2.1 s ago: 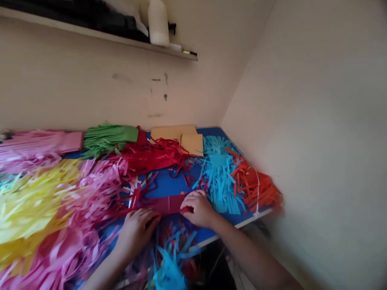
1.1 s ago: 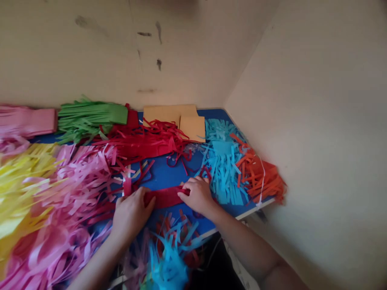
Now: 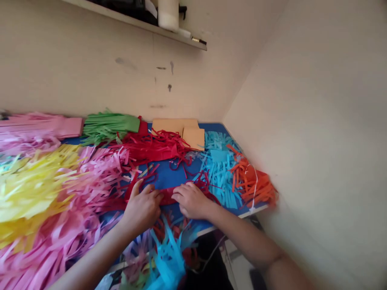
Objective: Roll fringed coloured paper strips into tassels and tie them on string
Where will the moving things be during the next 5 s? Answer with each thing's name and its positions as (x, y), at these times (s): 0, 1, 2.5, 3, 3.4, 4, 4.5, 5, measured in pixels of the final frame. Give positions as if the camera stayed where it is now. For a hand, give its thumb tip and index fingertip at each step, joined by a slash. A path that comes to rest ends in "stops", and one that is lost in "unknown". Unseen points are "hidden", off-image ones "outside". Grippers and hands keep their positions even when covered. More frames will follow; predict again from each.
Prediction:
left hand: (157, 204)/(163, 201) (158, 194)/(157, 198) (155, 197)/(157, 199) (157, 192)/(158, 192) (165, 191)/(165, 193) (150, 202)/(159, 199) (158, 200)/(158, 201) (161, 199)/(169, 198)
right hand: (179, 208)/(171, 203) (179, 190)/(181, 192) (180, 190)/(181, 191) (180, 187)/(182, 185) (178, 186)/(180, 188) (179, 192)/(179, 194) (181, 193)/(183, 194) (179, 194)/(180, 196)

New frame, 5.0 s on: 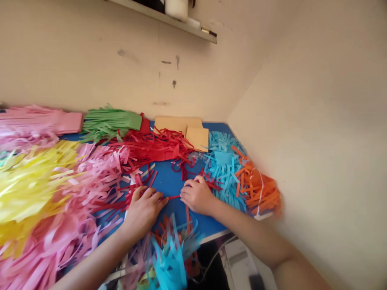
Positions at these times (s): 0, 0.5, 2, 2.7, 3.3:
red fringed paper strip: (174, 197) (176, 226) (154, 231) (156, 260) (155, 257)
left hand: (161, 202)/(169, 200) (158, 227)/(171, 221) (151, 224)/(151, 219) (165, 239)/(166, 238) (172, 242)/(165, 235)
right hand: (180, 196)/(181, 198) (167, 220)/(168, 221) (198, 159)/(195, 160) (175, 233)/(176, 232) (172, 241)/(174, 225)

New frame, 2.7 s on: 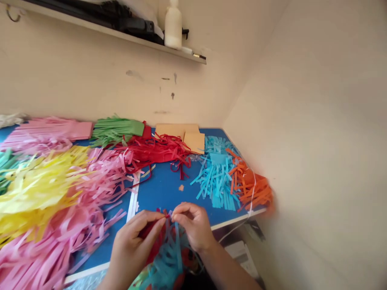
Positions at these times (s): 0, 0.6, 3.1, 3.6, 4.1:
red fringed paper strip: (157, 235) (157, 235) hidden (159, 250) (157, 257)
white string: (254, 186) (254, 186) (258, 188) (170, 230) (168, 234)
right hand: (173, 215)/(173, 215) (170, 221)/(172, 211) (249, 172)/(240, 178) (170, 231)/(174, 247) (165, 249)/(167, 230)

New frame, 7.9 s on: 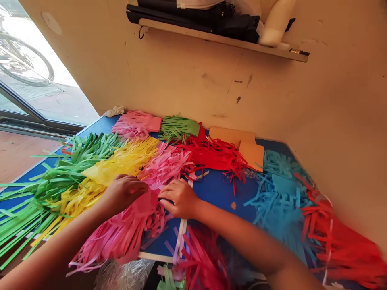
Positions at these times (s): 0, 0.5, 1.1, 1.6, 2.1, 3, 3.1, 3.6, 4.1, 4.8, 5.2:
pink fringed paper strip: (148, 200) (140, 191) (146, 165) (229, 204) (224, 208) (222, 205) (222, 206) (223, 204) (212, 200) (224, 201) (223, 199)
left hand: (146, 187)/(147, 190) (124, 176)/(123, 176) (164, 186)/(170, 175) (212, 219)/(223, 213) (219, 219)/(224, 220) (214, 197)/(206, 200) (214, 197)/(206, 200) (215, 196)/(207, 198) (193, 188)/(195, 181) (215, 202)/(215, 202) (218, 193)/(209, 196)
right hand: (159, 202)/(158, 197) (145, 226)/(154, 201) (177, 234)/(164, 213) (276, 191)/(252, 183) (237, 222)/(232, 219) (234, 202)/(235, 205) (234, 202)/(235, 206) (236, 201)/(237, 203) (235, 218)/(230, 207) (235, 208)/(233, 209) (235, 203)/(236, 205)

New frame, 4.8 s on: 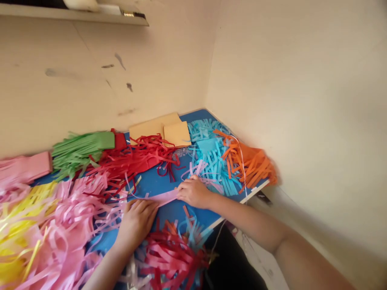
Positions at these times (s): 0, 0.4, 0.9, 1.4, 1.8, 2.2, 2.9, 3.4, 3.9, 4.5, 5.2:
pink fringed paper strip: (164, 198) (164, 197) (164, 196) (162, 195) (165, 195) (166, 194) (164, 198) (167, 198) (167, 197) (151, 222) outside
left hand: (153, 207)/(157, 205) (155, 196)/(151, 204) (155, 199)/(160, 199) (157, 201)/(159, 200) (154, 201)/(154, 202) (155, 197)/(153, 200) (154, 203)/(161, 201) (156, 204)/(155, 206) (158, 205)/(166, 201) (139, 225)/(148, 221) outside/(123, 281)
right hand: (176, 197)/(177, 198) (177, 192)/(179, 192) (171, 196)/(175, 197) (169, 194)/(172, 194) (177, 188)/(179, 188) (177, 187)/(178, 186) (168, 193)/(171, 194) (175, 192)/(178, 192) (173, 195)/(177, 195) (149, 218)/(154, 224) outside/(129, 262)

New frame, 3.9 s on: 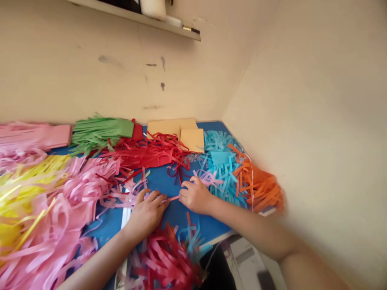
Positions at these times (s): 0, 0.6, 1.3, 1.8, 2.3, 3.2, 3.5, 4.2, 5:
pink fringed paper strip: (174, 198) (164, 220) outside hidden hidden (155, 258) (159, 261) (159, 265) (155, 261)
left hand: (164, 204)/(171, 202) (152, 220)/(160, 218) outside/(145, 275) unknown
right hand: (179, 197)/(182, 199) (165, 216)/(166, 223) (136, 288)/(146, 256) (167, 195)/(165, 193) (192, 165)/(190, 166) (163, 252)/(165, 250) (169, 247)/(169, 246) (165, 258)/(164, 261) (170, 265)/(170, 267)

